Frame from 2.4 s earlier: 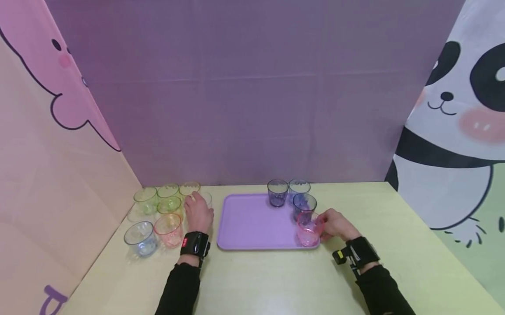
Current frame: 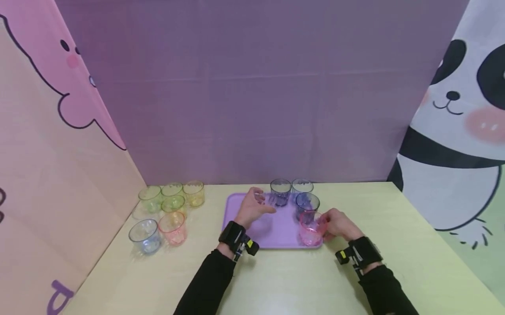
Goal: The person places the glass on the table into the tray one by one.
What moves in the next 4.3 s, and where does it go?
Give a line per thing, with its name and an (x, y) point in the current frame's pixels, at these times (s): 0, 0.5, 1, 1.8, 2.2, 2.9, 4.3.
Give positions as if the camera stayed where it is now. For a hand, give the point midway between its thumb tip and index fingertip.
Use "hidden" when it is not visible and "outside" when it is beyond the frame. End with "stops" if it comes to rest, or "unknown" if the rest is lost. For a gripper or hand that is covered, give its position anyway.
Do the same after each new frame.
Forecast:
clear glass cup: (264, 203) (274, 207) (278, 208) (281, 210) stops
left hand: (270, 201) (279, 205) (282, 207) (285, 207) (285, 206) (282, 208) (234, 204)

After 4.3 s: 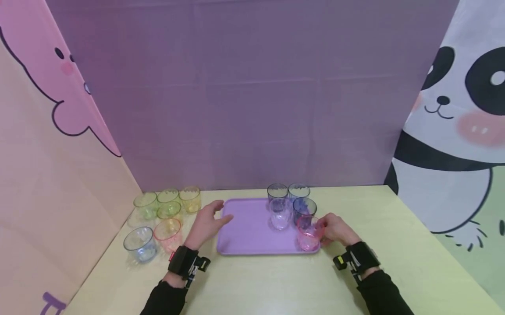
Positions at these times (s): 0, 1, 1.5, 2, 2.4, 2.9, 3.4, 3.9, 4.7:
light blue glass: (141, 245) (141, 245) (141, 245) (143, 244) (142, 244) (136, 235) (142, 219) (161, 210) (207, 210)
left hand: (230, 208) (160, 213) (149, 226) (146, 235) (142, 233) (136, 227) (144, 209) (165, 200) (215, 201)

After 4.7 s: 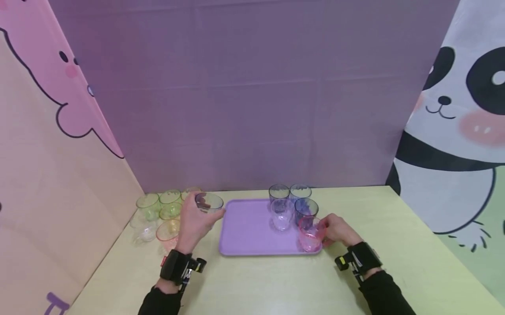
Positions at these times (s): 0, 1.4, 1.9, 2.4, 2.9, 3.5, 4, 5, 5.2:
light blue glass: (209, 210) (277, 228) (282, 232) stops
left hand: (217, 202) (281, 226) (285, 229) (288, 232) (288, 232) (288, 232) (284, 229) (245, 210) (236, 210)

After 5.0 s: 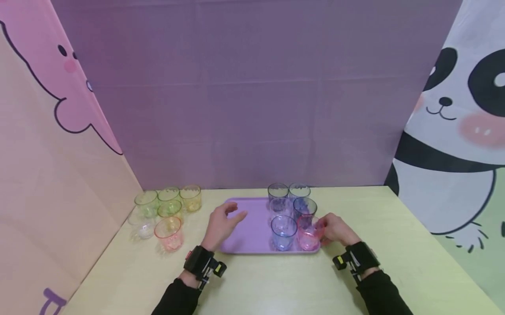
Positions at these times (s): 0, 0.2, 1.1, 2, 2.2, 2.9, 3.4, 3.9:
pink glass tumbler: (170, 234) (170, 234) (170, 234) (171, 233) (170, 232) (166, 222) (174, 212) (185, 209)
left hand: (243, 208) (234, 208) (179, 208) (172, 229) (171, 228) (172, 216) (181, 201) (195, 199)

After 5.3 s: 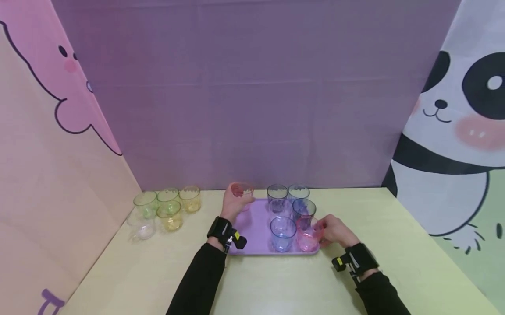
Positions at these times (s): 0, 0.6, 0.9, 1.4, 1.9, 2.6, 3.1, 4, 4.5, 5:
pink glass tumbler: (242, 197) (250, 197) (252, 200) stops
left hand: (249, 192) (256, 192) (258, 196) (259, 196) (259, 196) (258, 196) (254, 197) (233, 193) (214, 196) (202, 194)

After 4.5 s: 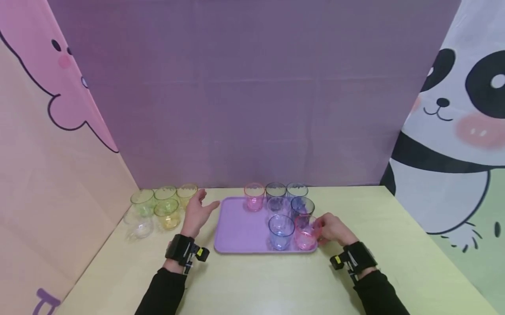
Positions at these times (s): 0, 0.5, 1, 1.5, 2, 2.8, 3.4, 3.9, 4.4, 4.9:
yellow glass: (167, 214) (167, 214) (167, 214) (167, 214) (169, 212) (181, 207) (202, 204) (224, 204) (245, 211) (253, 215)
left hand: (212, 194) (200, 192) (181, 198) (177, 205) (173, 207) (185, 199) (208, 195) (230, 195) (250, 204) (258, 209)

